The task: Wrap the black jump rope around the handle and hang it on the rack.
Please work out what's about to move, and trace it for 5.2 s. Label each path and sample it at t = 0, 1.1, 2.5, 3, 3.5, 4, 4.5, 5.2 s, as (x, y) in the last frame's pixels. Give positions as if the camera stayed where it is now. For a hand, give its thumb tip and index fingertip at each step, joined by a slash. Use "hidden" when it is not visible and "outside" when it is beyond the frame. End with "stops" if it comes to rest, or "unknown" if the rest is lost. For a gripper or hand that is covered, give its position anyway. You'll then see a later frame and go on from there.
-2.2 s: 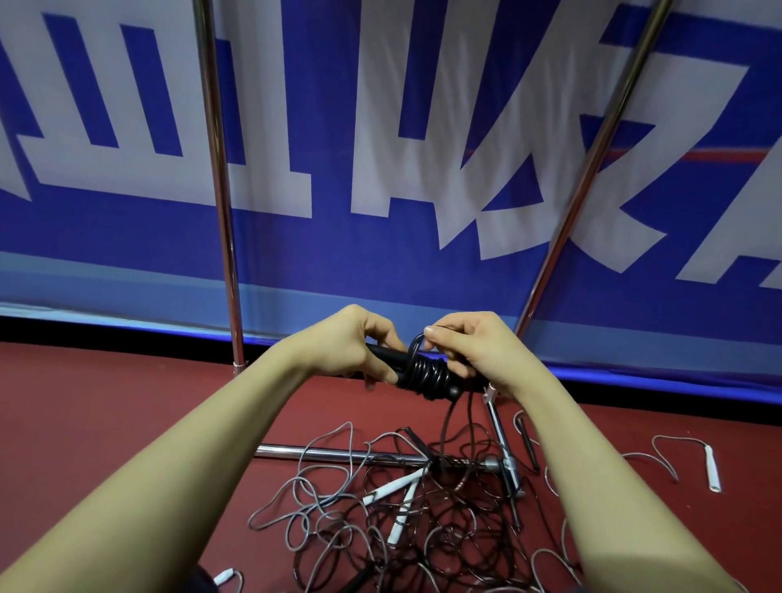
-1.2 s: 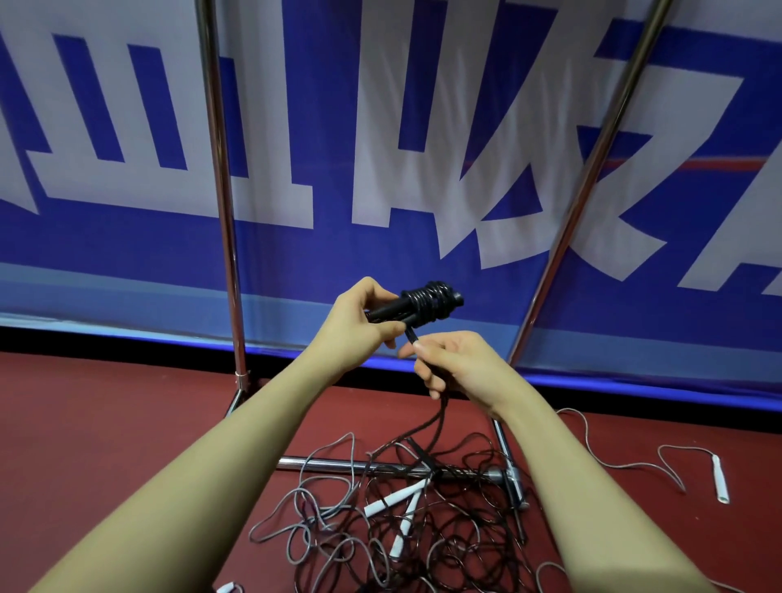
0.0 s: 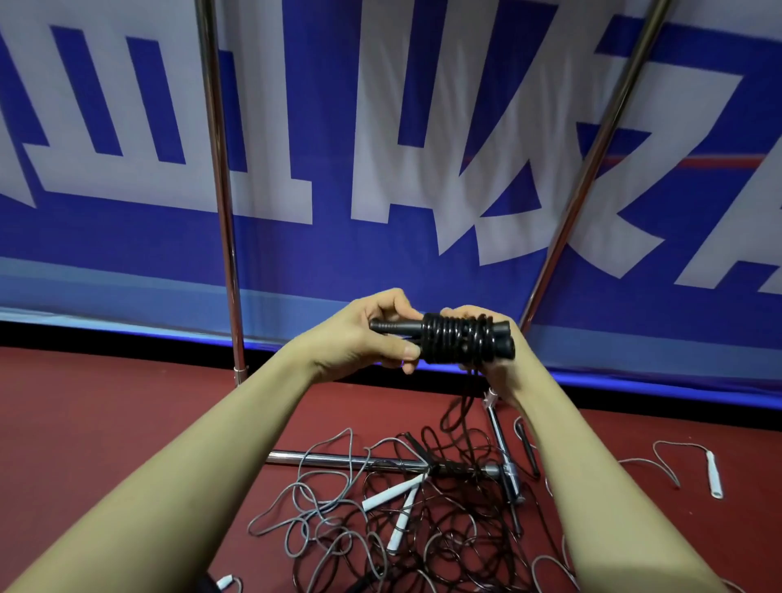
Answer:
black jump rope: (446, 339) (415, 343) (428, 288) (433, 293) (422, 312) (423, 353) (441, 319) (424, 290)
left hand: (420, 359)/(409, 325) (383, 346)/(396, 330) (387, 265)/(387, 294) (397, 284)/(395, 290) (389, 296)/(385, 302) (409, 319)/(407, 323) (440, 322)/(421, 299) (420, 310)/(412, 253)
right hand: (437, 319)/(447, 330) (436, 324)/(432, 343) (427, 316)/(417, 332) (416, 339)/(404, 350) (414, 350)/(410, 358) (417, 333)/(428, 337) (454, 296)/(459, 314) (450, 297)/(448, 299)

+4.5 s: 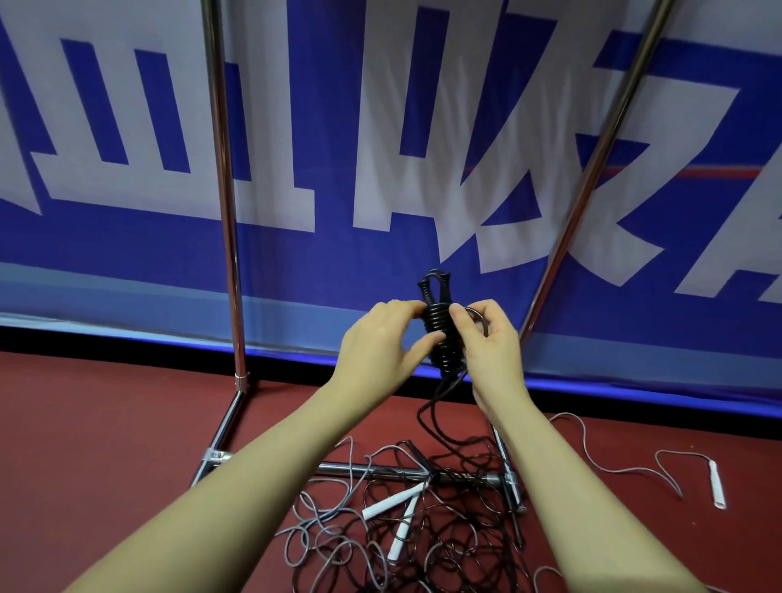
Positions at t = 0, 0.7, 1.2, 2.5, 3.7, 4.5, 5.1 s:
black jump rope: (442, 328) (426, 299) (417, 299) (431, 289) (422, 292) (435, 293) (438, 298)
left hand: (442, 331)/(423, 307) (421, 318)/(414, 262) (421, 316)/(402, 253) (442, 300)/(428, 265) (423, 304)/(413, 268) (440, 305)/(440, 266) (437, 312)/(432, 270)
right hand: (456, 305)/(460, 323) (452, 306)/(449, 308) (443, 316)/(433, 300) (457, 307)/(444, 294) (447, 320)/(437, 299) (464, 307)/(449, 294) (455, 303)/(450, 326)

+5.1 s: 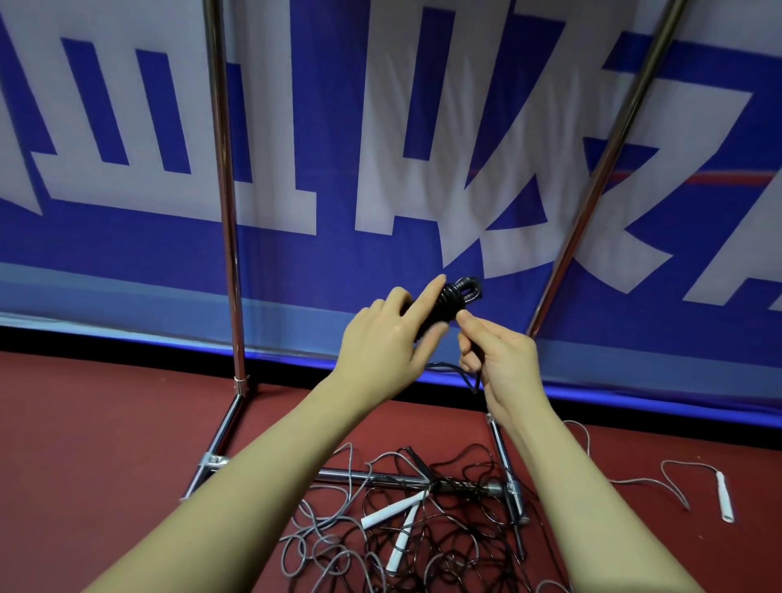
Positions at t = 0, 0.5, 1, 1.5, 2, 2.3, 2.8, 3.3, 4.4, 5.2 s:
left hand: (440, 320)/(435, 277) (445, 330)/(437, 272) (431, 315)/(431, 272) (435, 310)/(424, 271) (449, 333)/(442, 273) (437, 311)/(431, 261) (444, 323)/(436, 262) (441, 311)/(448, 270) (436, 312)/(429, 268) (448, 312)/(446, 265)
right hand: (458, 311)/(453, 334) (460, 322)/(450, 309) (454, 319)/(439, 314) (456, 309)/(453, 337) (462, 315)/(457, 326) (463, 318)/(454, 300) (456, 321)/(447, 298) (467, 318)/(452, 311) stops

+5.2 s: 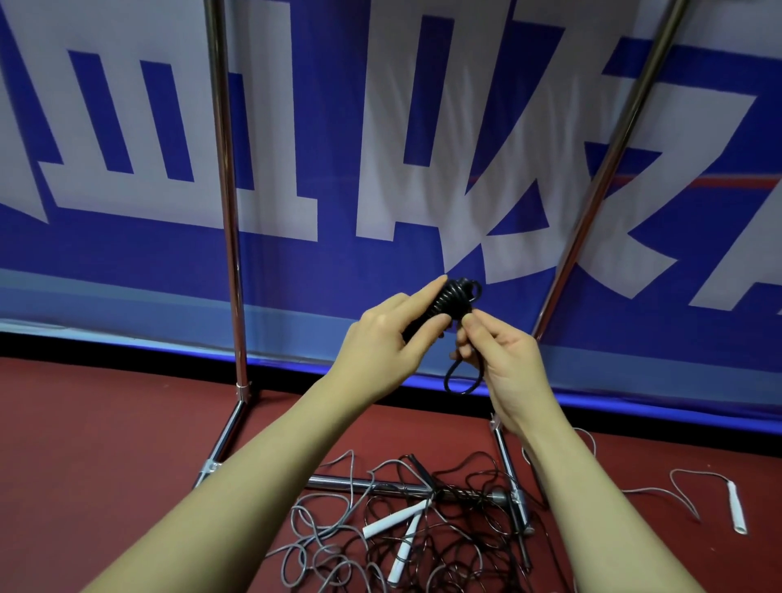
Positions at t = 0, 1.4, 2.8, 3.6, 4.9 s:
left hand: (445, 318)/(444, 271) (445, 326)/(444, 277) (450, 335)/(445, 276) (460, 326)/(460, 271) (447, 310)/(448, 265)
right hand: (462, 317)/(446, 317) (468, 321)/(450, 312) (468, 318)/(459, 309) (480, 316)/(464, 304) (472, 316)/(474, 302)

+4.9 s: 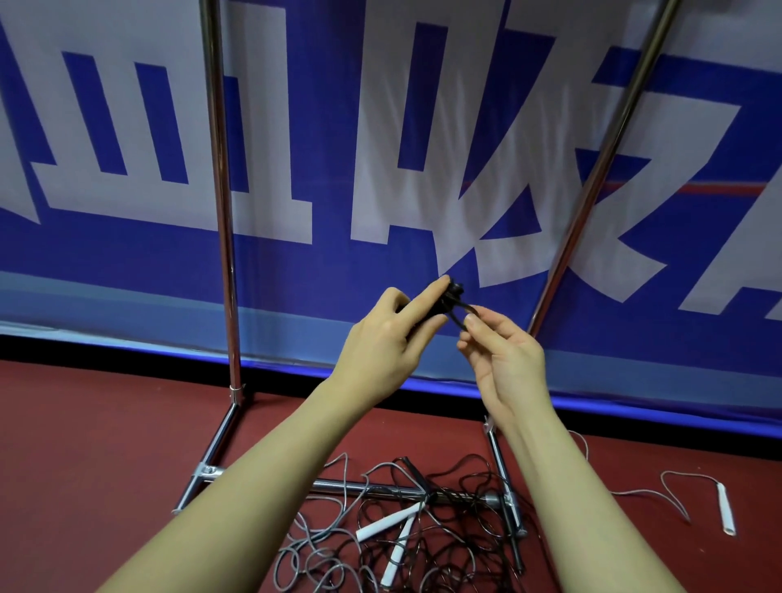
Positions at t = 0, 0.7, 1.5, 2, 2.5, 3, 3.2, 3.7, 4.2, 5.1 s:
black jump rope: (440, 306) (442, 318) (435, 311) (439, 306) (439, 308) (439, 315) (445, 325) (449, 324) (440, 315) (442, 329)
left hand: (439, 313)/(441, 268) (447, 341)/(448, 286) (433, 312)/(449, 276) (437, 312)/(438, 271) (441, 313)/(453, 259) (441, 323)/(455, 285) (451, 333)/(468, 293) (452, 333)/(468, 294) (439, 324)/(448, 288) (448, 338)/(461, 300)
right hand: (464, 319)/(466, 305) (473, 317)/(477, 320) (463, 321)/(473, 322) (460, 319)/(471, 324) (467, 322)/(478, 323) (475, 310)/(478, 303) (482, 305)/(484, 299) (473, 312)/(473, 320) (463, 321)/(465, 309) (465, 323)/(463, 315)

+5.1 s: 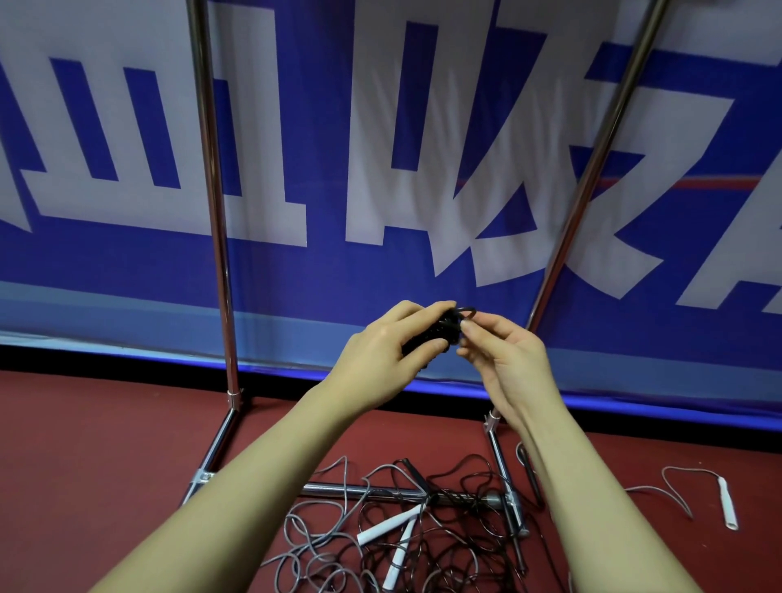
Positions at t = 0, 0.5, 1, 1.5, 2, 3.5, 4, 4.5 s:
black jump rope: (437, 330) (450, 334) (455, 339) (452, 334) (454, 334) (445, 343) (442, 338) (433, 332)
left hand: (444, 340)/(457, 301) (454, 345)/(457, 303) (452, 352)/(464, 310) (447, 343)/(451, 314) (446, 345)/(447, 316) (445, 353)/(449, 316) (444, 361)/(442, 317) (435, 341)/(427, 290)
right hand: (461, 324)/(459, 315) (462, 329)/(465, 336) (472, 338)/(476, 337) (472, 326)/(471, 333) (466, 323)/(475, 328) (463, 342)/(458, 330) (462, 335)/(451, 328) (450, 330)/(442, 335)

